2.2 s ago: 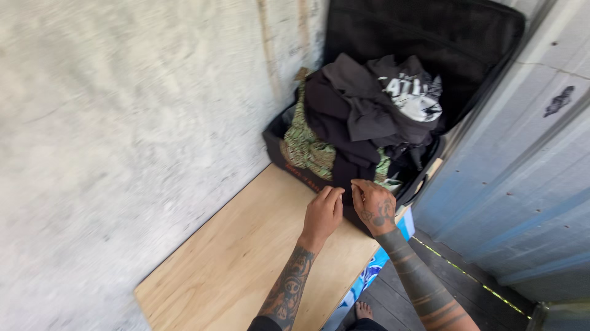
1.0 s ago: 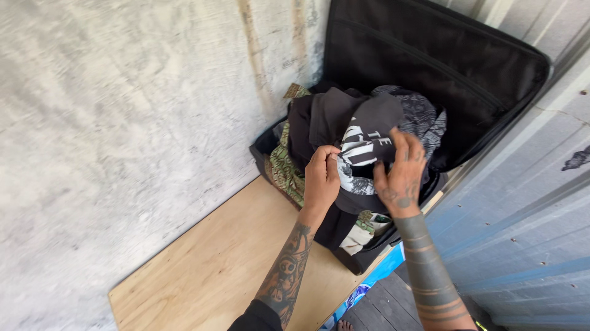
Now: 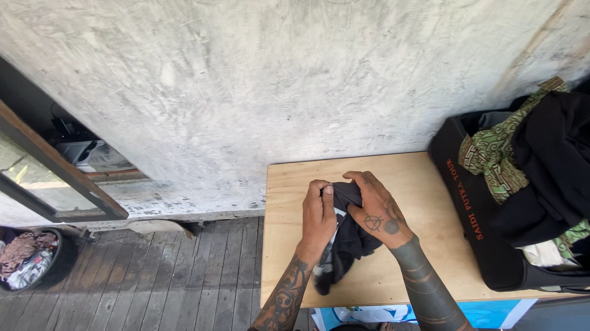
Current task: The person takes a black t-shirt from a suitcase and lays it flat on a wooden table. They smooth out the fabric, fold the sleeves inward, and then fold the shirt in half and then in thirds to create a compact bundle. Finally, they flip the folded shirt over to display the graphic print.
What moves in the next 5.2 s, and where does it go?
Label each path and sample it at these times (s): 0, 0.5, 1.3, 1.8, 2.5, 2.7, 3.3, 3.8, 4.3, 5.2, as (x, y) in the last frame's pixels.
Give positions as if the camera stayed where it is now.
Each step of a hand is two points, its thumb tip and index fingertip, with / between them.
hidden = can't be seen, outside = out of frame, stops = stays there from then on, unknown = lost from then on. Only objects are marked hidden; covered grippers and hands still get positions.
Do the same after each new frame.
black Beatles t-shirt: (346, 232) (332, 219) (350, 182) (360, 174) (357, 174) (361, 164) (375, 221) (355, 201) (350, 215) (351, 212)
left hand: (328, 186)/(330, 188) (337, 198)/(321, 168) (341, 173)/(320, 152) (302, 157)/(301, 158) (276, 153)/(278, 139) (268, 141)/(271, 137) (292, 215)/(289, 222) (329, 193)/(326, 183) (317, 252)/(306, 255) (316, 244)/(312, 247)
right hand: (352, 205)/(347, 175) (348, 190)/(343, 176) (388, 128)/(380, 133) (427, 107)/(418, 114) (420, 134)/(419, 131) (446, 111)/(442, 117) (486, 219)/(474, 219) (375, 184)/(379, 173) (392, 249)/(402, 248) (373, 259)/(386, 240)

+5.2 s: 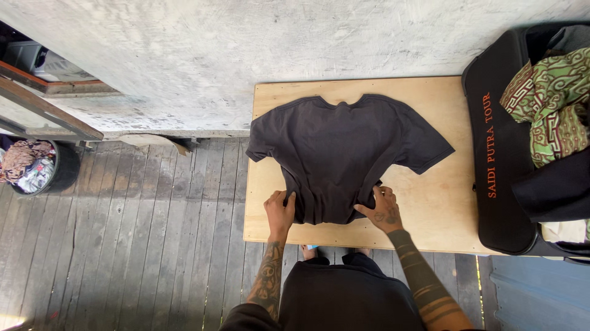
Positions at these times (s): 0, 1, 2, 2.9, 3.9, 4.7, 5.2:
black Beatles t-shirt: (339, 158) (339, 168) (347, 178) (347, 163) (339, 160) (338, 160) (341, 174)
left hand: (293, 193)/(290, 194) (281, 211)/(281, 214) (311, 104)/(307, 94) (332, 113)/(320, 98) (323, 219)/(319, 203) (277, 225)/(285, 220) (277, 255)/(272, 255)
right hand: (357, 209)/(375, 189) (383, 208)/(389, 207) (381, 102)/(385, 95) (349, 110)/(359, 95) (355, 208)/(363, 190) (395, 215)/(383, 212) (401, 259)/(407, 260)

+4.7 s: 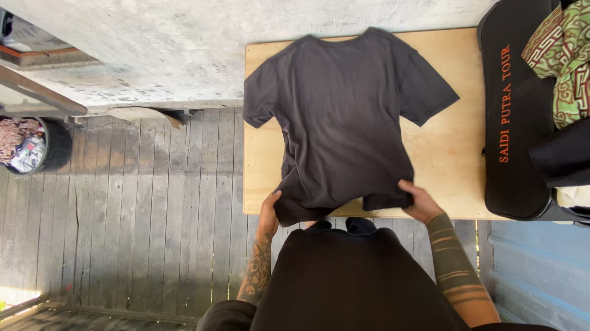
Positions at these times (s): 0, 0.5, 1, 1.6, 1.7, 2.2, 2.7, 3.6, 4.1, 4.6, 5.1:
black Beatles t-shirt: (341, 124) (345, 139) (344, 133) (344, 133) (344, 133) (346, 131) (351, 117) (347, 126) (346, 122) (346, 121) (347, 139)
left hand: (278, 193)/(285, 189) (279, 224)/(274, 224) (310, 157)/(304, 143) (281, 109)/(270, 95) (273, 102)/(263, 84) (274, 62)/(270, 60) (302, 87)/(293, 81) (311, 218)/(317, 205) (313, 193)/(311, 187) (257, 194)/(260, 179) (264, 225)/(267, 213)
right hand: (401, 180)/(389, 177) (407, 225)/(414, 226) (381, 162)/(385, 148) (389, 90)/(396, 77) (400, 73)/(411, 57) (416, 54)/(419, 50) (370, 96)/(373, 85) (347, 217)/(343, 199) (361, 187)/(363, 183) (431, 192)/(430, 178) (418, 237)/(416, 221)

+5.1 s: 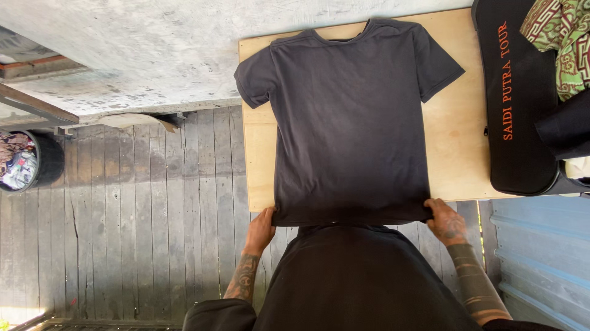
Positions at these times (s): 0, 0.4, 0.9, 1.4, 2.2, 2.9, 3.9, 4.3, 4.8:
black Beatles t-shirt: (350, 127) (353, 121) (354, 119) (350, 122) (391, 58) (382, 119) (402, 101) (380, 126) outside
left hand: (273, 221)/(274, 210) (327, 177)/(320, 169) (433, 174)/(426, 158) (417, 161)/(414, 157) (246, 81)/(259, 58) (330, 137)/(342, 126) (154, 115)/(155, 97) (209, 15)/(207, 16) (215, 61)/(201, 65)
right hand: (431, 220)/(427, 204) (405, 176)/(411, 170) (439, 68)/(457, 51) (432, 65)/(433, 62) outside (354, 160)/(378, 122) outside outside outside

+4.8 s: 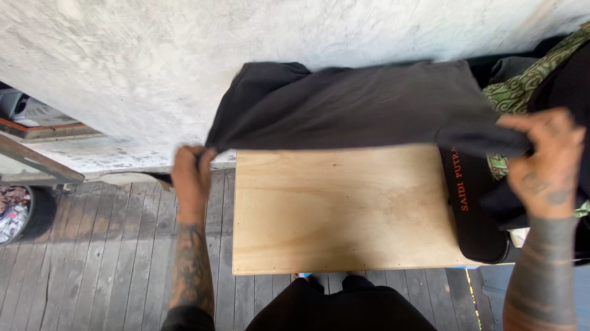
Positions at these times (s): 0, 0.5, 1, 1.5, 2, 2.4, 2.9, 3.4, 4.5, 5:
black Beatles t-shirt: (355, 109) (335, 176) (339, 174) (339, 184) (344, 184) (342, 188) (345, 176) (347, 181) stops
left hand: (213, 148)/(202, 151) (252, 238)/(257, 235) (278, 222)/(277, 213) (273, 130)/(269, 117) (255, 124)/(253, 119) (318, 134)/(312, 119) (334, 183)/(325, 165) (307, 252)/(304, 234) (397, 274)/(401, 266) (377, 292)/(385, 286)
right hand: (520, 155)/(507, 127) (413, 246)/(403, 234) (398, 241)/(401, 229) (396, 124)/(410, 111) (417, 125)/(426, 114) (370, 126)/(376, 113) (357, 180)/(367, 162) (373, 261)/(383, 236) (425, 283)/(433, 281) (416, 282)/(418, 295)

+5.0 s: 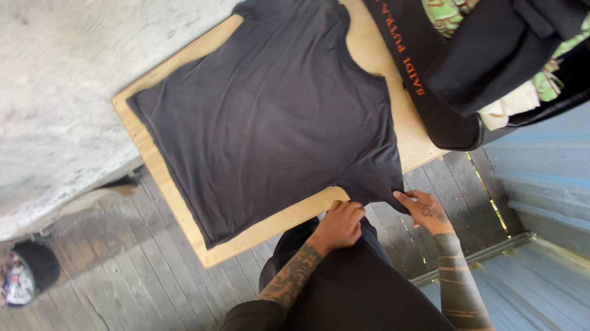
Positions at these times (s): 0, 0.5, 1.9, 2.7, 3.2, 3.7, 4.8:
black Beatles t-shirt: (272, 120) (275, 121) (269, 127) (271, 126) (263, 129) (269, 129) (267, 133)
left hand: (357, 224)/(362, 215) (262, 227)/(251, 211) (190, 189)/(180, 184) (196, 230)/(186, 225) (190, 239)/(177, 229) (197, 194)/(194, 193) (227, 208)/(225, 198)
right hand: (396, 193)/(404, 204) (426, 174)/(416, 168) (362, 65)/(364, 68) (408, 130)/(414, 127) (412, 130)/(414, 121) (418, 119)/(421, 117) (403, 146)/(403, 144)

